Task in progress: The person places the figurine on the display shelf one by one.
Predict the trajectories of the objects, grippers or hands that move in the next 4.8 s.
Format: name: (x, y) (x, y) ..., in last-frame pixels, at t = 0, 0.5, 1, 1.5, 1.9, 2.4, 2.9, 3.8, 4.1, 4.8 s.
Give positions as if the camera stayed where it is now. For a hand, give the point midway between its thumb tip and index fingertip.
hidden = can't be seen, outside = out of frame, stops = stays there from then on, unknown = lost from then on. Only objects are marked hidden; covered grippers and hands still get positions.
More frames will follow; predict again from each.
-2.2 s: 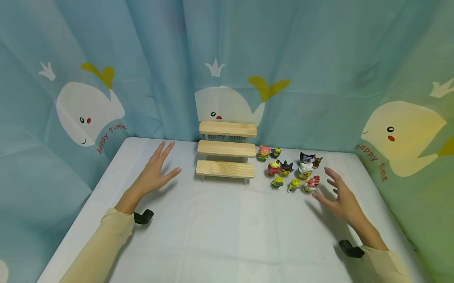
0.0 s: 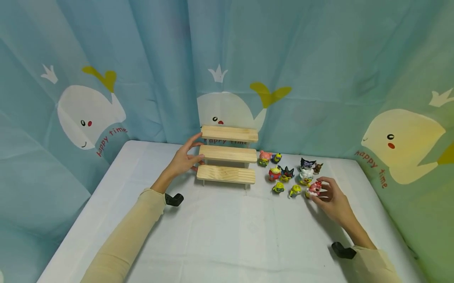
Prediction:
pink bear figurine: (314, 189) (319, 182) (318, 168) (304, 152) (285, 138) (258, 124) (231, 118) (210, 119) stops
right hand: (323, 188) (326, 181) (326, 167) (312, 151) (292, 136) (267, 124) (238, 116) (217, 118) stops

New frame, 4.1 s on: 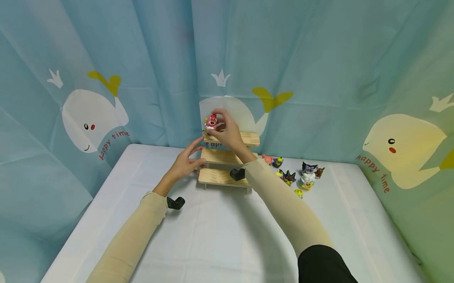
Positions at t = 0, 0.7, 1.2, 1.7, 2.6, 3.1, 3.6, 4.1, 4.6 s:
right hand: (218, 121) (216, 122) (218, 121) (229, 126) (275, 154) (306, 171) (322, 180) (318, 187) (309, 192)

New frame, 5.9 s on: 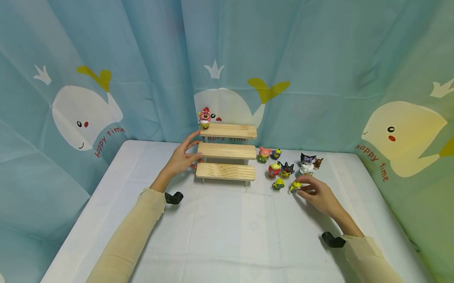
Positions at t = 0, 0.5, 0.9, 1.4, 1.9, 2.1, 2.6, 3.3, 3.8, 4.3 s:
green alien figurine in gray-blue outfit: (295, 187) (297, 186) (302, 180) (303, 168) (295, 157) (289, 149) (263, 133) (230, 123) (218, 123) (216, 123)
right hand: (304, 187) (306, 185) (310, 179) (313, 167) (305, 156) (298, 149) (273, 132) (239, 122) (226, 121) (224, 122)

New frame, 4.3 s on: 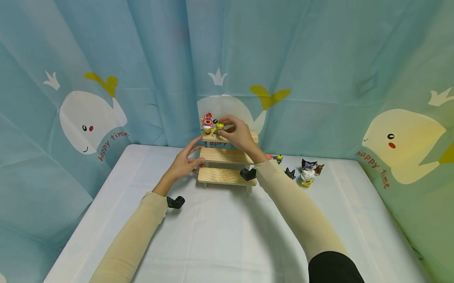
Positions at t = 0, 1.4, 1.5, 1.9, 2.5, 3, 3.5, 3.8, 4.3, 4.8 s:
right hand: (227, 126) (230, 127) (232, 129) (244, 134) (271, 150) (296, 167) (303, 177) (300, 180) (293, 186) (290, 190)

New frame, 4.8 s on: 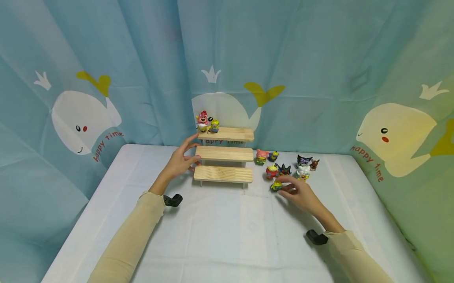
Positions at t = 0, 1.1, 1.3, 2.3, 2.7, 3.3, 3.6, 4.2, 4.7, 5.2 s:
green alien figurine with dark mask: (276, 186) (276, 186) (276, 186) (279, 187) (286, 182) (294, 173) (294, 171) (285, 158) (266, 139) (249, 129)
right hand: (286, 186) (285, 186) (286, 186) (288, 186) (296, 181) (304, 172) (304, 170) (295, 156) (278, 138) (260, 126)

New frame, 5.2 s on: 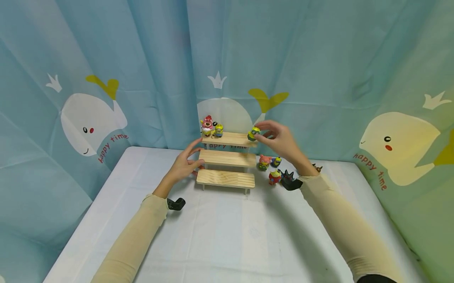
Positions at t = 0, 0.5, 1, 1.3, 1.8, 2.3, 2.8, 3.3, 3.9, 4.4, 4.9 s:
green alien figurine with dark mask: (253, 134) (240, 131) (230, 132) stops
right hand: (264, 131) (248, 128) (239, 129) (237, 129) (236, 129) (236, 130) (236, 130) (238, 130) (256, 137) (281, 146) (314, 159)

